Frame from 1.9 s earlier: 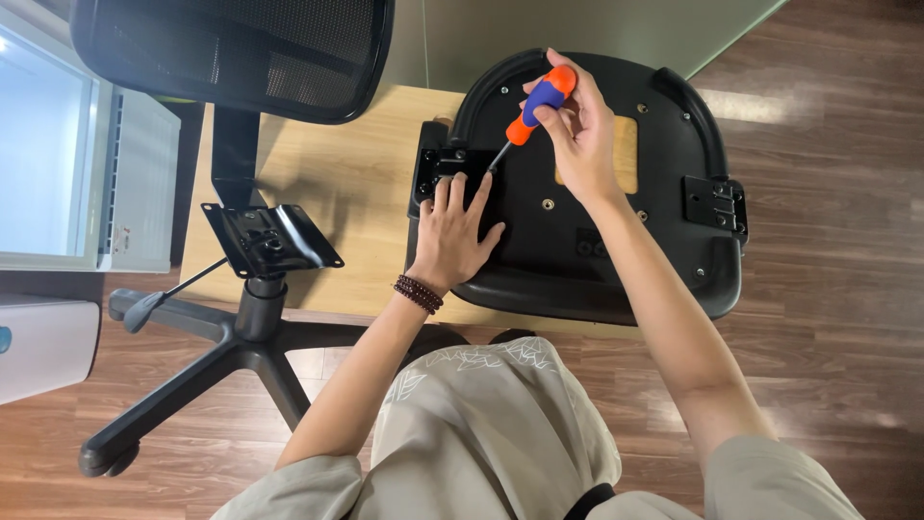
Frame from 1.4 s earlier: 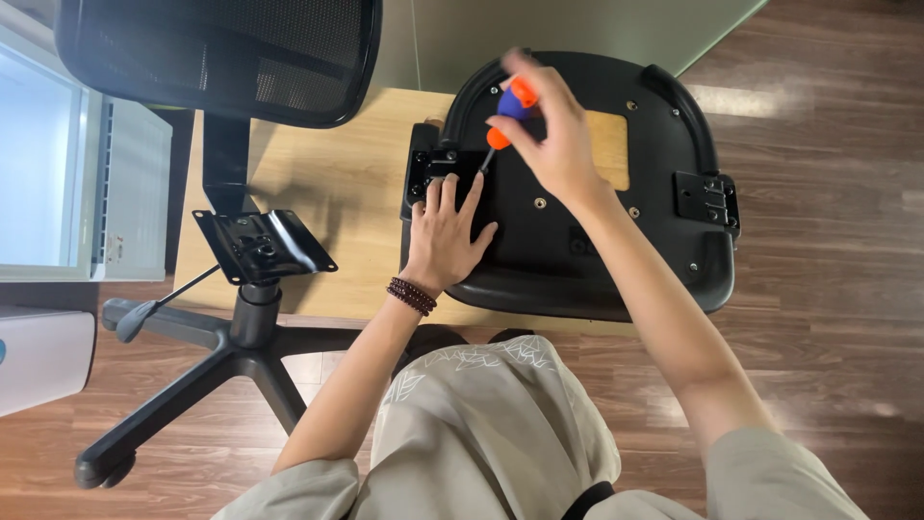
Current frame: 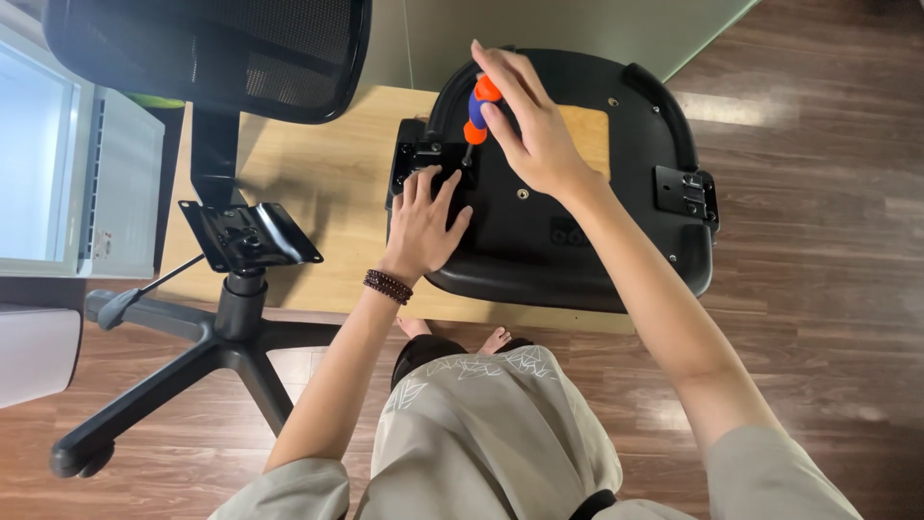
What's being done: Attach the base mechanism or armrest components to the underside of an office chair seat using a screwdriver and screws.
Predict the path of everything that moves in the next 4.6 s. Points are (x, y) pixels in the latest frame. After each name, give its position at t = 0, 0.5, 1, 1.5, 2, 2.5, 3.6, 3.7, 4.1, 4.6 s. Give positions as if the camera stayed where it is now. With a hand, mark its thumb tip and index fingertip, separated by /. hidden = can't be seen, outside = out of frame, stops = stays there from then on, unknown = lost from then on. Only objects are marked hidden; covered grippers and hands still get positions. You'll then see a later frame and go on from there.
orange and blue screwdriver: (479, 116) (477, 119) (480, 119) (473, 115) (468, 110) (494, 114) stops
left hand: (467, 211)/(454, 168) (467, 212)/(454, 171) (469, 211)/(457, 170) (467, 211)/(454, 169) (464, 209)/(451, 168) (481, 227)/(479, 183) (473, 199)/(424, 134) (469, 197)/(424, 134) (463, 187)/(424, 130) (461, 187)/(423, 132)
right hand: (475, 110)/(470, 56) (482, 114)/(465, 62) (477, 111)/(457, 70) (472, 119)/(468, 68) (471, 107)/(470, 50) (493, 120)/(506, 75) (496, 119)/(512, 74) (494, 118)/(512, 74) (491, 113)/(506, 62) (482, 119)/(510, 77)

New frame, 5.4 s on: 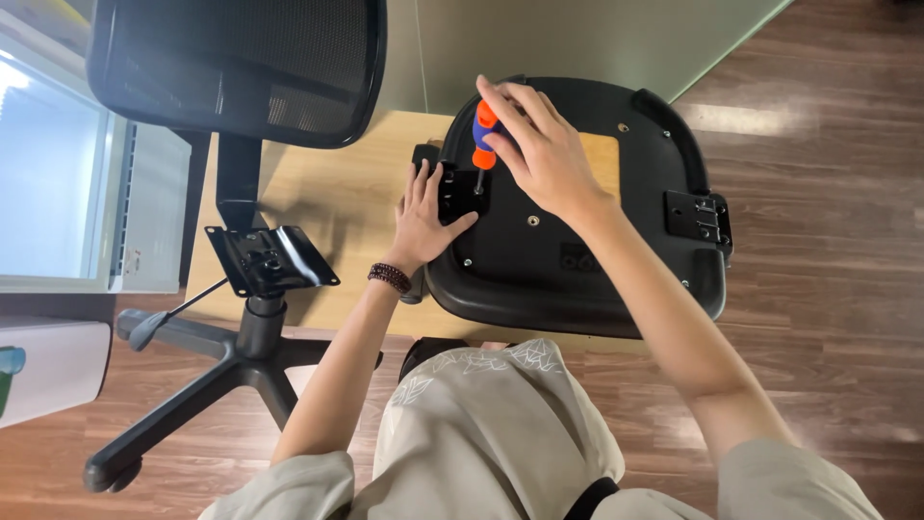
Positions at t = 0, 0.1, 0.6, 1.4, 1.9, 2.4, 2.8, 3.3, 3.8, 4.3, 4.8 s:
orange and blue screwdriver: (485, 142) (485, 143) (489, 148) (513, 163) (515, 160) (495, 163) (490, 164) (489, 160) (487, 163) (493, 166) (489, 170)
right hand: (484, 139)/(486, 87) (486, 132)/(478, 81) (495, 143)/(474, 95) (511, 159)/(526, 132) (514, 156)/(522, 127) (495, 170)/(474, 127) (487, 161)/(462, 107) (482, 149)/(470, 104) (481, 159)/(468, 129) (485, 158)/(474, 132) (487, 160)/(480, 139)

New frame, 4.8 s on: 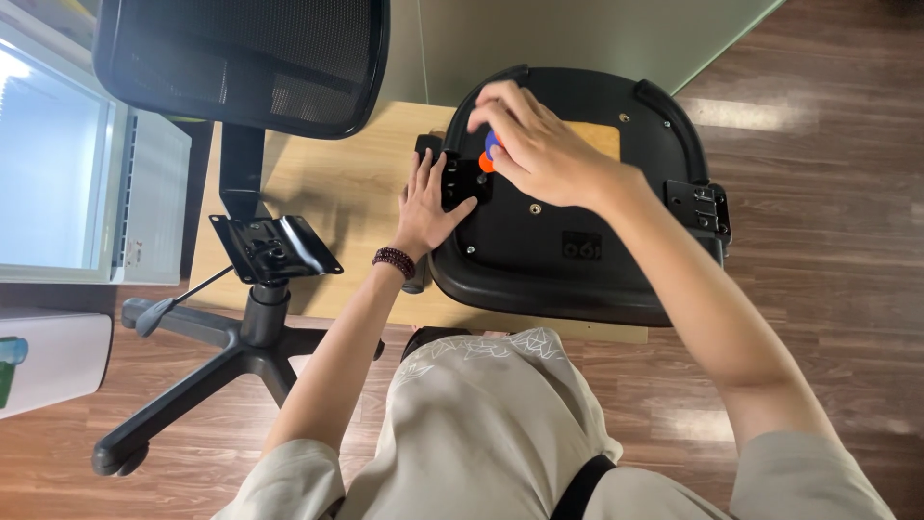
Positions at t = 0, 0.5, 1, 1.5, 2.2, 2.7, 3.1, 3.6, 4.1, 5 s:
orange and blue screwdriver: (491, 152) (495, 140) (493, 140) (487, 142) (486, 143) (483, 140) (479, 141) (487, 134) stops
right hand: (489, 141)/(482, 120) (473, 129)/(485, 105) (474, 128)/(501, 101) (480, 141)/(472, 122) (471, 139)/(486, 101) (475, 140)/(459, 104) (484, 139)/(454, 88) (483, 134)/(464, 89) (484, 134)/(463, 88) (475, 135)/(459, 90)

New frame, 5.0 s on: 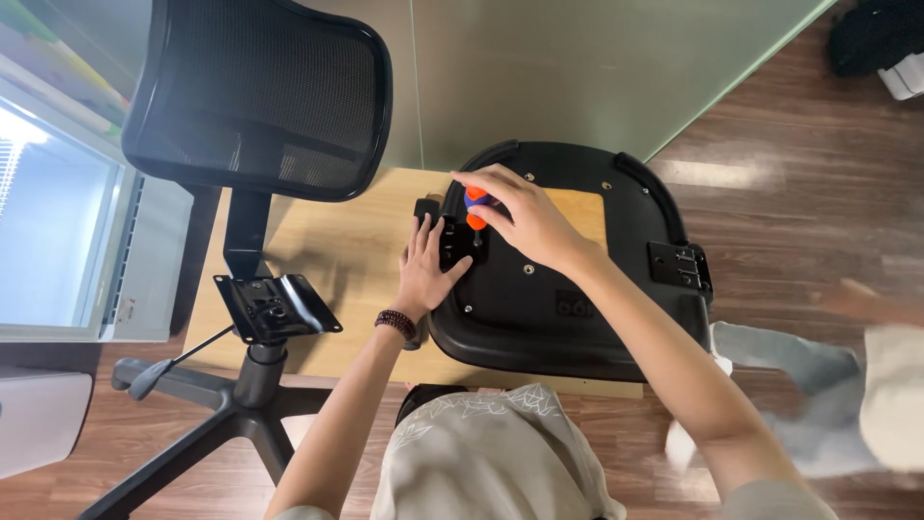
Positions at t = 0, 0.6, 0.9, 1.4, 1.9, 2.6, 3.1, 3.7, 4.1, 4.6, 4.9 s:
orange and blue screwdriver: (476, 208) (472, 214) (475, 210) (475, 212) (476, 215) (481, 219) (526, 214) (608, 258) (657, 249) (590, 325) (581, 345)
black chair seat with armrests: (566, 259) (566, 259) (566, 259) (566, 259) (566, 259) (566, 259) (560, 263) (594, 259) (601, 246) (592, 237) (588, 233)
left hand: (470, 261)/(439, 218) (468, 264)/(438, 220) (468, 264)/(437, 220) (466, 263)/(436, 219) (467, 263)/(438, 219) (470, 286)/(455, 250) (494, 368)/(517, 317) (535, 288)/(553, 222) (531, 286)/(559, 209) unknown
right hand: (472, 211)/(456, 172) (472, 216)/(451, 175) (474, 211)/(462, 174) (467, 215)/(465, 178) (473, 221)/(466, 179) (476, 228)/(475, 191) (521, 214)/(520, 171) (578, 266)/(578, 228) (592, 250)/(639, 212) (558, 327)/(561, 307) (559, 350)/(566, 335)

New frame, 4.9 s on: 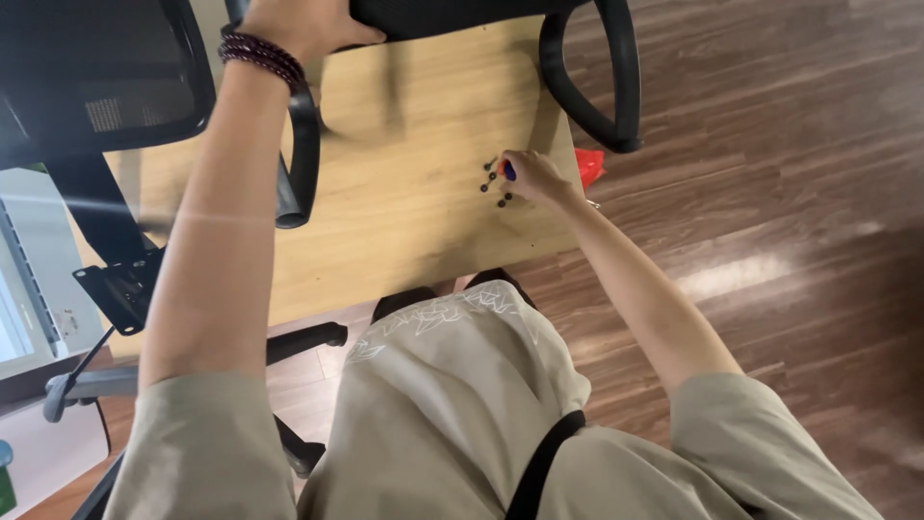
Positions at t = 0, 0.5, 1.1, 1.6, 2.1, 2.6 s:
orange and blue screwdriver: (520, 173) (527, 191) (521, 121) outside outside outside
black chair seat with armrests: (440, 2) (438, 4) outside (427, 54) (413, 23) (419, 46)
small black screw: (508, 196) (495, 180) (469, 145) outside hidden hidden
right hand: (499, 187)/(502, 169) (514, 200)/(508, 194) (487, 157)/(476, 142) outside outside (526, 9)/outside

